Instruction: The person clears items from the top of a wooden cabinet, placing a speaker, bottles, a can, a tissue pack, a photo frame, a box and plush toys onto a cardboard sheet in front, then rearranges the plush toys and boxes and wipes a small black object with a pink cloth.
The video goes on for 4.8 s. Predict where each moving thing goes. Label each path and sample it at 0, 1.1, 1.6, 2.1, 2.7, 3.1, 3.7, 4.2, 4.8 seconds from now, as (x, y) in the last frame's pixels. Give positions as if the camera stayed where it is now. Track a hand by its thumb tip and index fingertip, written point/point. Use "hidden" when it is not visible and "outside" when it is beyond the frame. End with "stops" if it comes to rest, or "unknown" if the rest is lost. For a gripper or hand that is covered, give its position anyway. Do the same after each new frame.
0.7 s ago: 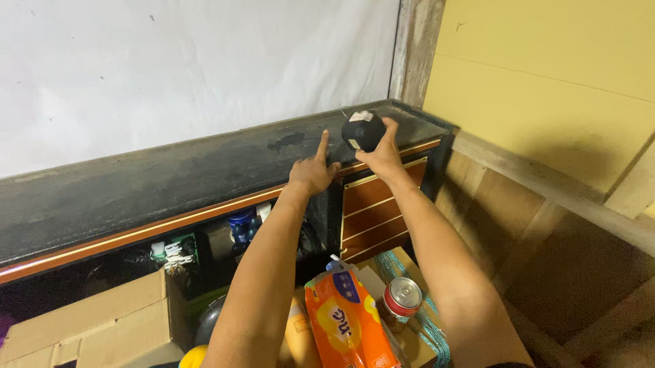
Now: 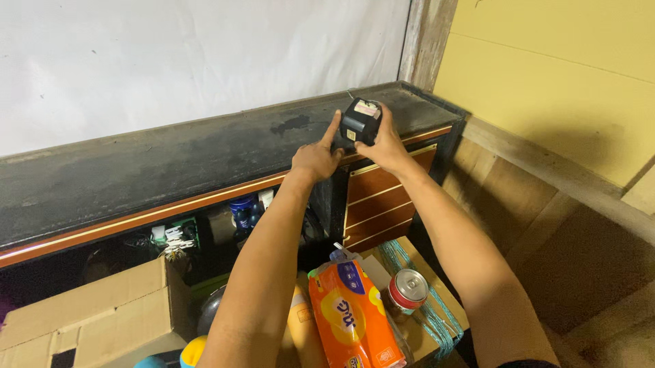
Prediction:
small black speaker: (361, 122) (223, 116) (219, 116) (220, 119) (215, 117) (214, 117) (208, 114) (202, 118) (203, 119)
left hand: (343, 152)/(337, 110) (243, 167)/(214, 148) (242, 169)/(214, 149) (236, 172)/(209, 142) (237, 172)/(209, 142) (238, 172)/(209, 143) (239, 173)/(187, 125) (239, 172)/(192, 122) (236, 168)/(187, 114)
right hand: (352, 141)/(379, 94) (210, 134)/(245, 107) (203, 132)/(236, 102) (225, 134)/(224, 92) (223, 132)/(222, 93) (227, 134)/(233, 92) (190, 122)/(228, 101) (207, 141)/(189, 93) (213, 119)/(210, 90)

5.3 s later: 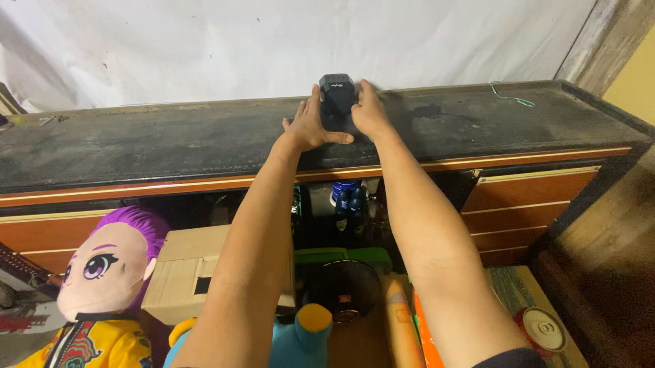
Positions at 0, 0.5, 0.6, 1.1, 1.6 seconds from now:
left hand: (359, 147)/(317, 79) (359, 126)/(311, 89) (355, 132)/(314, 95) (355, 249)/(349, 227) (339, 286)/(338, 266)
right hand: (350, 98)/(359, 64) (364, 123)/(379, 90) (367, 128)/(377, 94) (369, 237)/(362, 211) (344, 295)/(338, 252)

